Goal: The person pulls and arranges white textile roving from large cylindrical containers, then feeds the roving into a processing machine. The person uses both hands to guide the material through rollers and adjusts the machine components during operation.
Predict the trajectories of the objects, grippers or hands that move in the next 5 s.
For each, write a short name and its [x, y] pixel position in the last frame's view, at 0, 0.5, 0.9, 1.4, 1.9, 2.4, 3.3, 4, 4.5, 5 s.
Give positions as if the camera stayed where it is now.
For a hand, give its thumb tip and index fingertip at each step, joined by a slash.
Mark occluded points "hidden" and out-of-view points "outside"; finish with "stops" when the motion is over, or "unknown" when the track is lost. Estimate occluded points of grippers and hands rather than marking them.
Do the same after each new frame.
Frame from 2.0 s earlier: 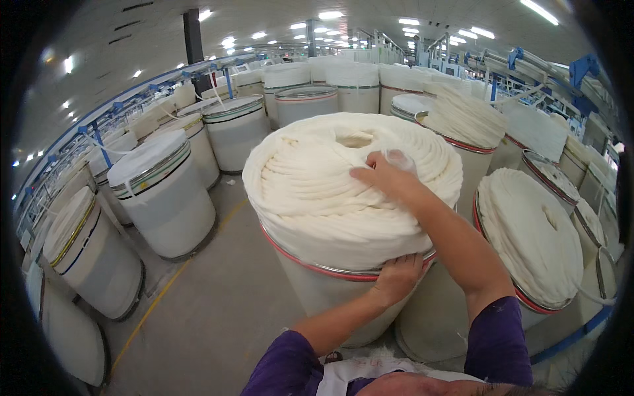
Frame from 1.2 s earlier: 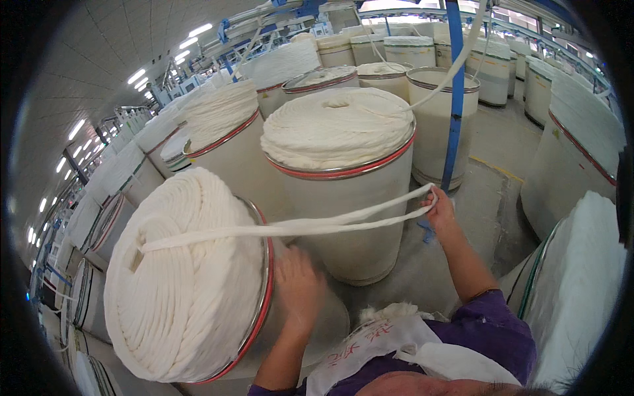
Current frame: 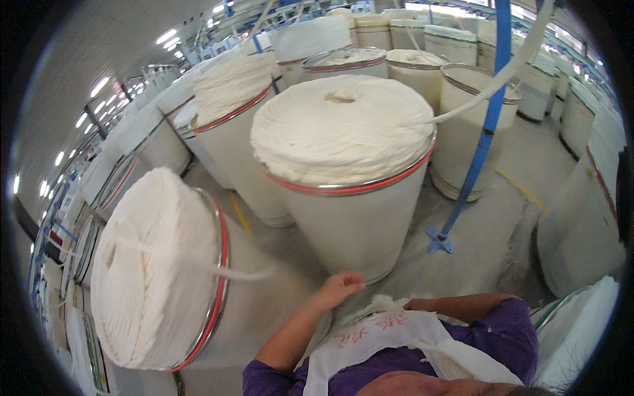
white roving can with red rim: [352, 203] [353, 202] [353, 211] [345, 214] [334, 233] [367, 214] [405, 205] [411, 201] stops
coiled pile of white roving: [343, 129] [343, 129] [343, 129] [343, 129] [343, 129] [343, 129] [410, 123] [412, 87] [414, 94] [413, 110]
left hand: [357, 280]/[355, 270] [335, 197]/[317, 190] [411, 204]/[392, 199] [355, 208]/[338, 206] [284, 209]/[279, 216] [295, 174]/[295, 175] [381, 146]/[379, 134] [368, 105]/[364, 114] [361, 110]/[356, 104] [358, 134]/[357, 122]
right hand: [405, 319]/[402, 316] [410, 318]/[404, 317] [395, 321]/[390, 314] [409, 201]/[410, 179] [361, 239]/[383, 223] [337, 208]/[355, 203] [389, 200]/[385, 188] [409, 101]/[410, 112] [406, 98]/[412, 118] [412, 99]/[413, 123]

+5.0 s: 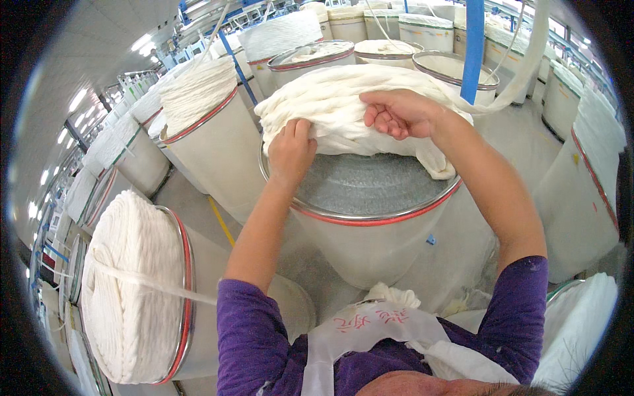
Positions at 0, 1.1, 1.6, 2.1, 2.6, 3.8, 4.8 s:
white roving can with red rim: [362, 213] [362, 213] [364, 207] [362, 247] [378, 287] [387, 263] [389, 268]
coiled pile of white roving: [362, 111] [380, 121] [364, 154] [364, 154] [364, 154] [418, 198] [404, 215]
left hand: [310, 140]/[307, 127] [456, 256]/[451, 245] [405, 217]/[393, 216] [331, 243]/[313, 234] [344, 264]/[330, 255] [400, 206]/[395, 174] [374, 248]/[371, 218]
right hand: [362, 98]/[365, 124] [372, 177]/[369, 185] [464, 180]/[465, 169] [411, 269]/[414, 250] [412, 295]/[424, 256] [446, 288]/[456, 276] [395, 221]/[389, 192]

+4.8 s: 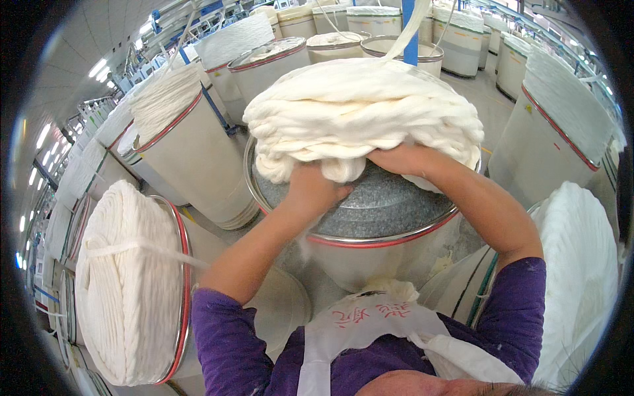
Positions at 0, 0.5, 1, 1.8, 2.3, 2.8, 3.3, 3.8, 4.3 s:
white roving can with red rim: [362, 218] [362, 218] [362, 218] [362, 218] [362, 218] [362, 218] [363, 200] [349, 223] [340, 256]
coiled pile of white roving: [362, 114] [373, 103] [378, 102] [375, 98] [379, 93] [380, 86] [368, 125] [352, 130] [327, 152]
left hand: [348, 179]/[341, 151] [364, 201]/[359, 187] [330, 166]/[325, 162] [366, 178]/[363, 169] [390, 145]/[384, 141] [401, 131]/[403, 122] [414, 175]/[419, 163] [369, 185]/[362, 159] [305, 204]/[311, 184]
right hand: [360, 149]/[352, 134] [366, 104]/[366, 119] [367, 117]/[376, 134] [353, 89]/[359, 112] [351, 83]/[356, 104] [352, 87]/[360, 101] [433, 208]/[429, 185] [390, 248]/[398, 230] [379, 215]/[371, 194]

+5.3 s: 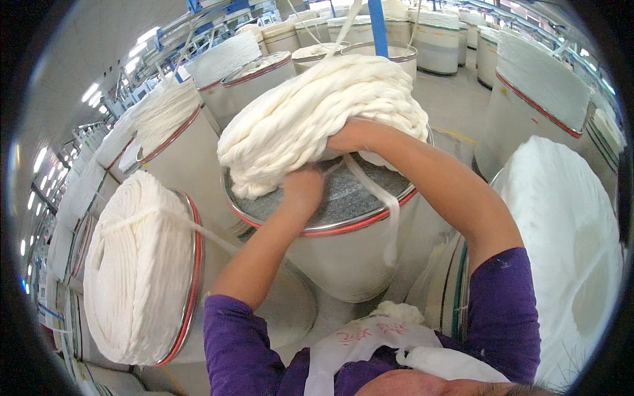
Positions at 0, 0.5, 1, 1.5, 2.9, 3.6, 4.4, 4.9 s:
white roving can with red rim: [337, 223] [337, 223] [339, 219] [310, 259] [306, 244] [308, 215] [265, 254] [274, 249]
coiled pile of white roving: [322, 119] [322, 128] [328, 136] [298, 152] [325, 111] stops
left hand: [315, 181]/[312, 179] [384, 184]/[369, 165] [385, 178]/[382, 162] [276, 210]/[274, 196] [312, 254]/[302, 236] [287, 193]/[276, 178] [182, 228]/[190, 221] [225, 269]/[230, 252]
right hand: [317, 142]/[310, 128] [330, 170]/[338, 164] [409, 203]/[413, 178] [322, 239]/[338, 228] [400, 176]/[401, 169] [388, 184]/[392, 176] [290, 267]/[301, 255] [337, 246]/[346, 222]

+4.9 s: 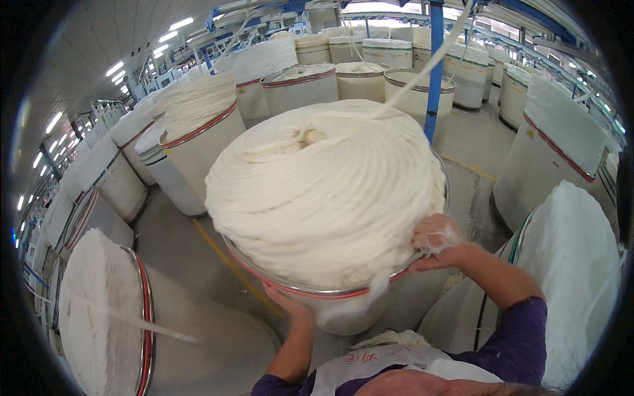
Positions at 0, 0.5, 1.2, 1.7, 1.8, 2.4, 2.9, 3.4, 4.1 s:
white roving can with red rim: [163, 327] [163, 327] [128, 341] [140, 314] [146, 313] [176, 311] [211, 318] [233, 278] [270, 227]
white roving can with red rim: [332, 267] [384, 223] [393, 198] [393, 194] [405, 193] [411, 197] [410, 200] stops
left hand: [265, 282]/[267, 263] [312, 208]/[307, 210] [145, 349]/[134, 354] [148, 320]/[143, 327] [147, 304]/[143, 311] [182, 271]/[176, 271] [265, 310]/[255, 308] [313, 271]/[306, 264] [329, 224]/[326, 222]
right hand: [407, 269]/[419, 246] [377, 216]/[391, 209] [395, 160]/[408, 152] [396, 165]/[409, 160] [390, 166]/[403, 163] [379, 169]/[393, 163] [385, 164]/[399, 162] [381, 214]/[389, 200] [386, 227]/[385, 218]

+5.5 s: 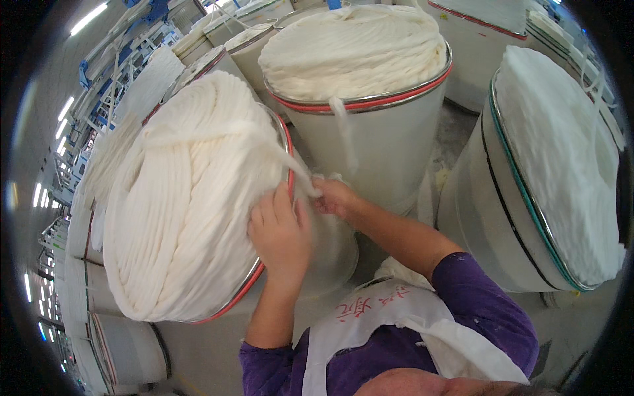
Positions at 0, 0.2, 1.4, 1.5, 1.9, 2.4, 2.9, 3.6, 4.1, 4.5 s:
coiled pile of white roving: [354, 52] [354, 52] [354, 52] [354, 52] [348, 44] [346, 42] [352, 53] stops
white roving strand: [253, 139] [262, 145] [249, 143] [249, 143] [249, 143] [249, 143] [249, 143] [249, 143] [235, 135] [318, 149]
left hand: [299, 204]/[288, 187] [364, 190]/[358, 169] [359, 171]/[342, 167] [349, 143]/[327, 141] [341, 106]/[332, 113] [412, 106]/[402, 102] [405, 114]/[410, 118] [395, 226]/[395, 229] [386, 242]/[383, 235] [406, 173]/[406, 167]
right hand: [315, 173]/[310, 190] [331, 198]/[329, 199] [403, 128]/[401, 120] [385, 94]/[383, 88] [357, 64]/[351, 59] [345, 44]/[338, 44] [407, 144]/[400, 139] [428, 269]/[423, 261] [303, 190]/[305, 184] [410, 190]/[408, 190]

